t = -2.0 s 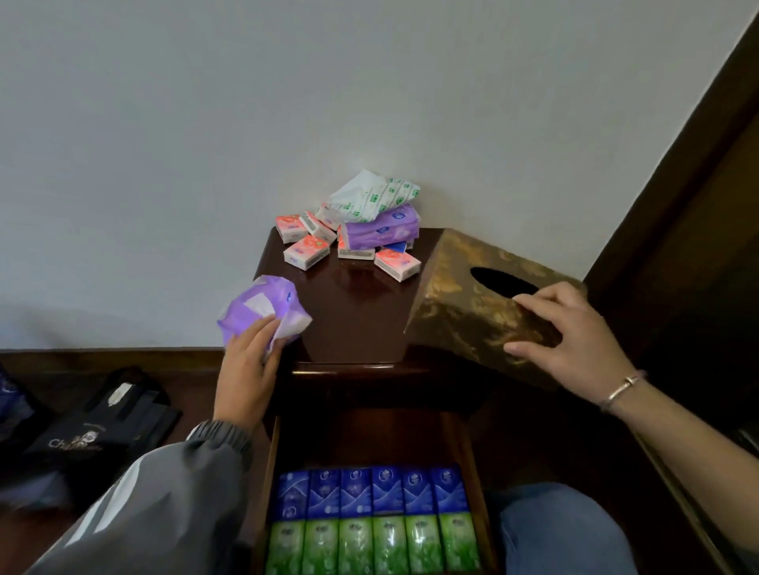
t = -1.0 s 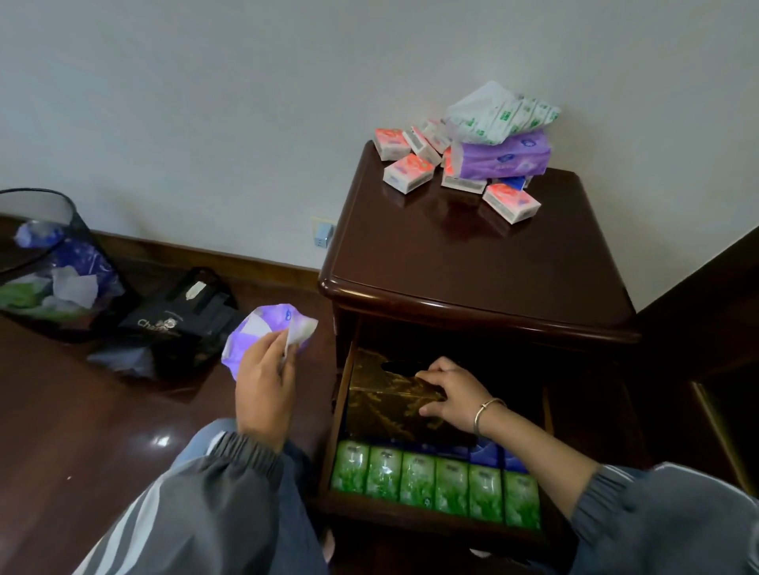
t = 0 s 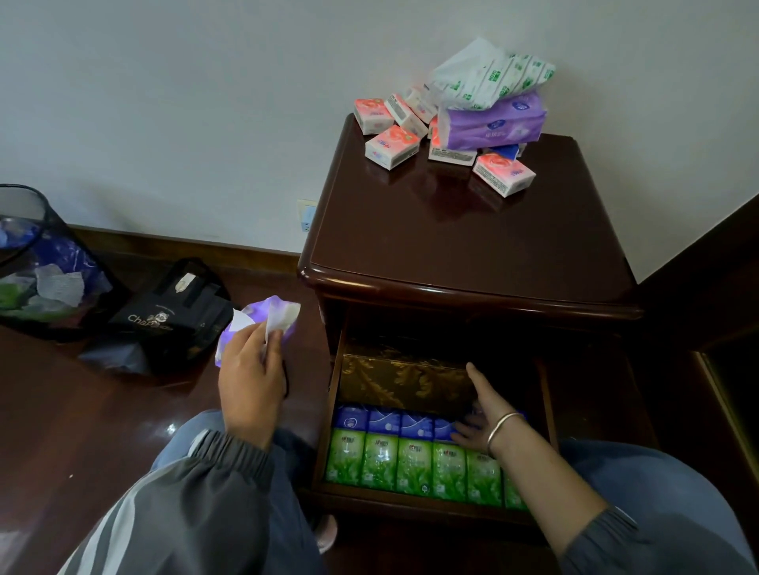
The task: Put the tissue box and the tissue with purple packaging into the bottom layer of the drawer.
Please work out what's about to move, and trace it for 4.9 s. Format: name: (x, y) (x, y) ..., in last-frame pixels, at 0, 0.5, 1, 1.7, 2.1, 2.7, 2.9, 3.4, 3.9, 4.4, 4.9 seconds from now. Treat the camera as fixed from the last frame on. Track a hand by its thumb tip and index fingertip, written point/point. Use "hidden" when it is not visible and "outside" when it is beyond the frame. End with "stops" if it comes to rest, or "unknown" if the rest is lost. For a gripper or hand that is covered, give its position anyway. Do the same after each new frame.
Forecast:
brown and gold tissue box: (403, 382) (403, 364) (404, 347) (405, 349) (419, 369) stops
small purple tissue pack: (257, 326) (259, 324) (262, 324) (268, 323) (277, 320) (486, 445) (540, 448) (503, 383) stops
left hand: (271, 334)/(274, 333) (270, 333)/(274, 336) (273, 332)/(277, 338) (277, 334)/(280, 334) (283, 331)/(288, 334) (497, 497)/(505, 484) (461, 474)/(452, 421) (348, 423)/(331, 431) (349, 421)/(331, 423) (350, 417)/(332, 415) (339, 331)/(325, 287)
right hand: (459, 366)/(454, 398) (460, 349)/(456, 373) (458, 355)/(458, 372) (457, 363)/(458, 361) (464, 373)/(464, 371) (506, 456)/(501, 448) (558, 467)/(545, 446) (520, 393)/(514, 388) (508, 391)/(519, 380) (518, 386)/(521, 365) (591, 358)/(602, 327)

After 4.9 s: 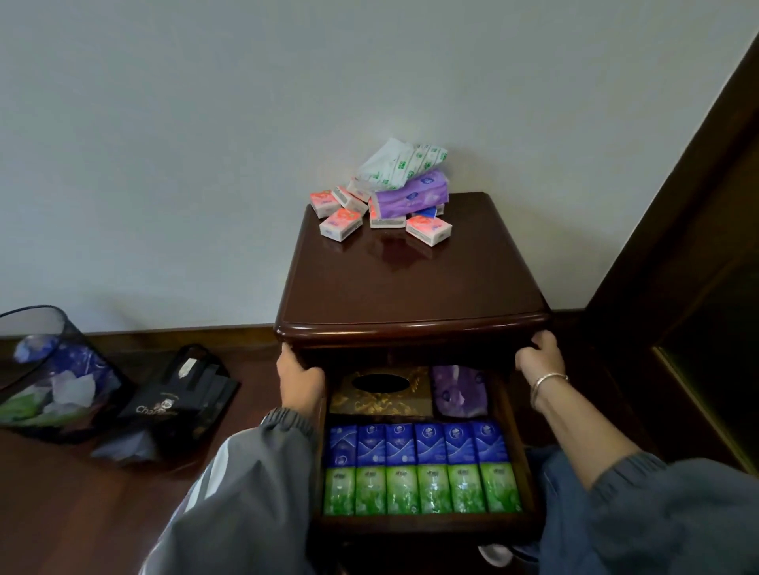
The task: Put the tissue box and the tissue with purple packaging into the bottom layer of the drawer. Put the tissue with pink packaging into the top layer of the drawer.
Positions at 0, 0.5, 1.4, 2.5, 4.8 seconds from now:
upper wooden drawer: (415, 352) (416, 401) stops
pink pocket tissue pack: (349, 199) (349, 199) (349, 199) (349, 199) (370, 246)
left hand: (315, 375)/(300, 341) (271, 442)/(270, 418) (388, 463)/(375, 481) (340, 239)/(314, 218) (346, 251)/(338, 225)
right hand: (520, 359)/(527, 333) (577, 448)/(579, 404) (483, 495)/(480, 492) (401, 259)/(419, 226) (365, 286)/(361, 231)

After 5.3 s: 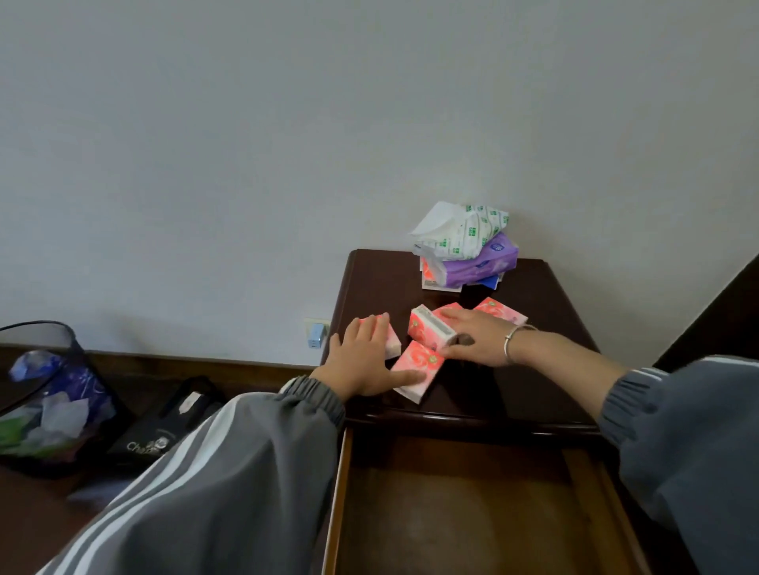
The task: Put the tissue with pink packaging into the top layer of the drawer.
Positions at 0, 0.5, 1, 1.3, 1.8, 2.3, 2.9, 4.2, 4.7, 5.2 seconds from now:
pink pocket tissue pack: (389, 341) (377, 354) (412, 346) (410, 363) (407, 352) (379, 357) (377, 354) (395, 527) (413, 566) outside
pink pocket tissue pack: (416, 369) (416, 369) (416, 369) (416, 369) (431, 367) (395, 370) (393, 367) (418, 558) outside outside
pink pocket tissue pack: (431, 328) (441, 331) (441, 331) (441, 331) (441, 331) (427, 330) (438, 344) (473, 563) outside outside
pink pocket tissue pack: (448, 313) (470, 321) (499, 322) (485, 329) (487, 333) (500, 336) (483, 332) (493, 530) (487, 564) outside
left hand: (421, 374)/(386, 312) (357, 379)/(375, 325) (389, 338)/(426, 321) (397, 359)/(448, 331) (436, 367)/(389, 322) (390, 373)/(361, 324) (389, 373)/(359, 322) (431, 551)/(376, 457) outside/(401, 490) outside/(407, 539)
right hand: (438, 351)/(436, 317) (453, 358)/(451, 321) (485, 354)/(493, 313) (489, 355)/(490, 322) (490, 359)/(489, 333) (423, 336)/(437, 312) (471, 345)/(495, 315) (471, 568)/(483, 475) (470, 571)/(503, 502) outside/(473, 568)

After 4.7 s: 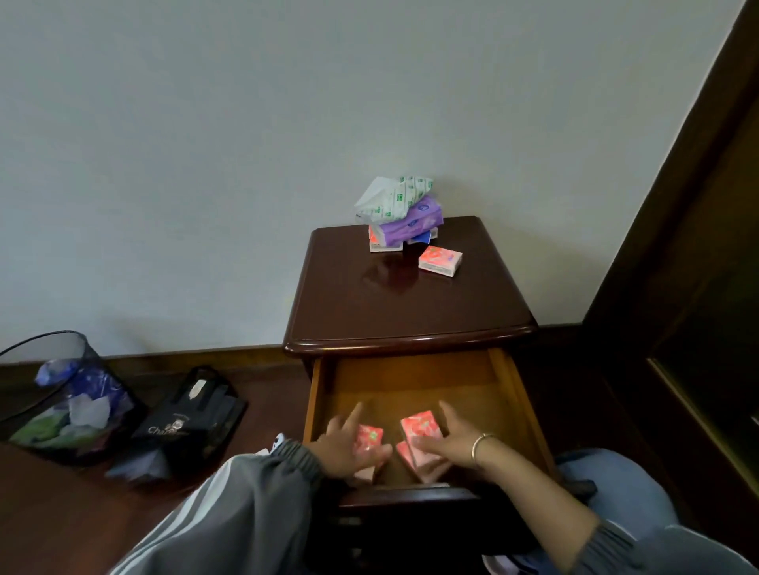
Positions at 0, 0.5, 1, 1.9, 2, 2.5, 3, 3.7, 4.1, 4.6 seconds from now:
green-white and purple soft tissue packs: (400, 210) (400, 210) (400, 210) (400, 210) (400, 210) (400, 210) (406, 205) (317, 205) (317, 246) (313, 252)
pink pocket tissue pack: (368, 443) (359, 458) (335, 441) (335, 464) stops
pink pocket tissue pack: (365, 471) (374, 473) (333, 471) hidden hidden hidden hidden hidden hidden hidden
pink pocket tissue pack: (419, 464) (405, 468) (370, 473) hidden hidden hidden hidden hidden hidden hidden
pink pocket tissue pack: (422, 435) (414, 446) (377, 444) (372, 463) stops
left hand: (389, 451)/(359, 399) (353, 461)/(368, 434) (316, 435)/(310, 410) (333, 447)/(345, 440) (334, 446)/(348, 436) (337, 294)/(340, 274) (406, 244)/(401, 199) (319, 234)/(326, 203) (351, 272)/(333, 237) (384, 220)/(388, 198)
right hand: (409, 440)/(441, 400) (420, 462)/(418, 446) (375, 462)/(372, 438) (365, 458)/(368, 430) (363, 460)/(369, 421) (451, 287)/(459, 260) (429, 282)/(439, 254) (430, 283)/(440, 255) (440, 277)/(451, 259) (442, 280)/(450, 258)

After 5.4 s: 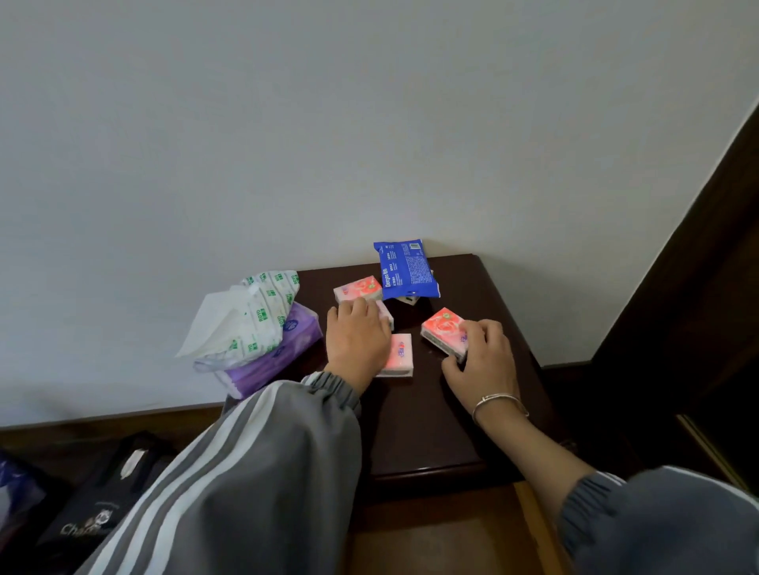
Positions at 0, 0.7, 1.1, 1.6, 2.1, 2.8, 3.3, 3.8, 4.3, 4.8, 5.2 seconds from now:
pink pocket tissue pack: (447, 332) (479, 367) (478, 373) (452, 377) (404, 422) outside outside outside outside stops
pink pocket tissue pack: (396, 354) (400, 423) (400, 423) (400, 423) (394, 444) outside outside hidden hidden hidden hidden
pink pocket tissue pack: (358, 290) (371, 335) (374, 340) (368, 369) (356, 369) (333, 443) outside outside outside outside outside
pink pocket tissue pack: (383, 315) (382, 371) (378, 376) (366, 400) (361, 404) (348, 486) (333, 538) outside outside outside (296, 557)
left hand: (381, 312)/(370, 307) (395, 361)/(362, 300) (402, 383)/(368, 316) (397, 391)/(354, 327) (386, 391)/(344, 330) (370, 448)/(308, 378) outside/(198, 561) outside/(212, 573) outside/(296, 562) outside/(274, 550) (318, 558)/(288, 521)
right hand: (454, 358)/(463, 331) (479, 398)/(496, 366) (477, 404)/(492, 375) (462, 402)/(469, 355) (431, 450)/(385, 393) outside outside outside outside outside outside

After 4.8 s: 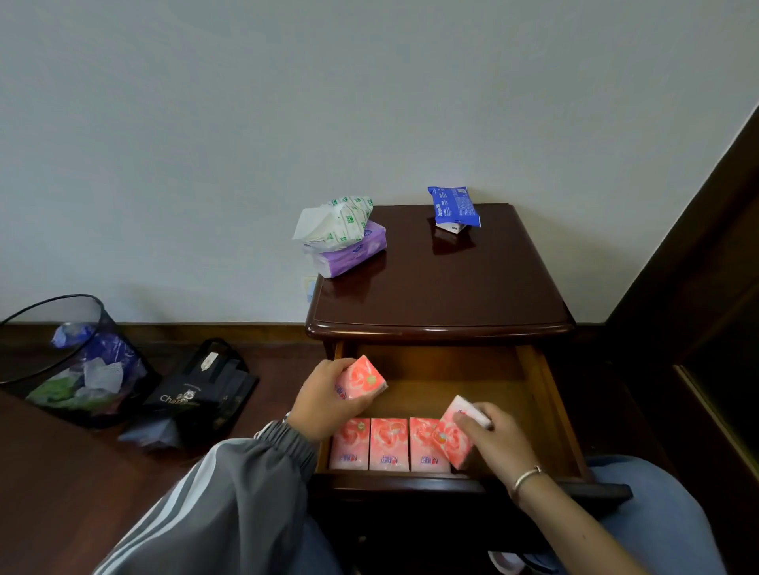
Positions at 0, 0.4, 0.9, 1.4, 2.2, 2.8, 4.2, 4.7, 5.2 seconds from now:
blue wet wipes packet: (454, 206) (454, 206) (454, 206) (454, 206) (454, 206) (454, 206) (440, 177) (409, 229) (403, 210)
pink pocket tissue pack: (459, 432) (461, 419) (460, 395) (393, 390) (387, 396) hidden hidden hidden hidden
pink pocket tissue pack: (361, 381) (366, 376) (356, 400) (356, 400) (356, 400) hidden hidden hidden hidden
pink pocket tissue pack: (451, 228) (451, 228) (451, 228) (451, 228) (451, 228) (451, 228) (451, 228) (451, 228) (466, 195)
left hand: (378, 393)/(358, 358) (382, 376)/(360, 359) (346, 402)/(339, 363) (333, 401)/(328, 373) (329, 338)/(331, 326) (446, 215)/(433, 213) (431, 174)/(423, 165) (428, 200)/(415, 186) (468, 204)/(454, 186)
right hand: (457, 415)/(459, 418) (459, 405)/(472, 400) (467, 382)/(468, 375) (403, 388)/(406, 385) (483, 326)/(479, 313) (483, 277)/(497, 256) stops

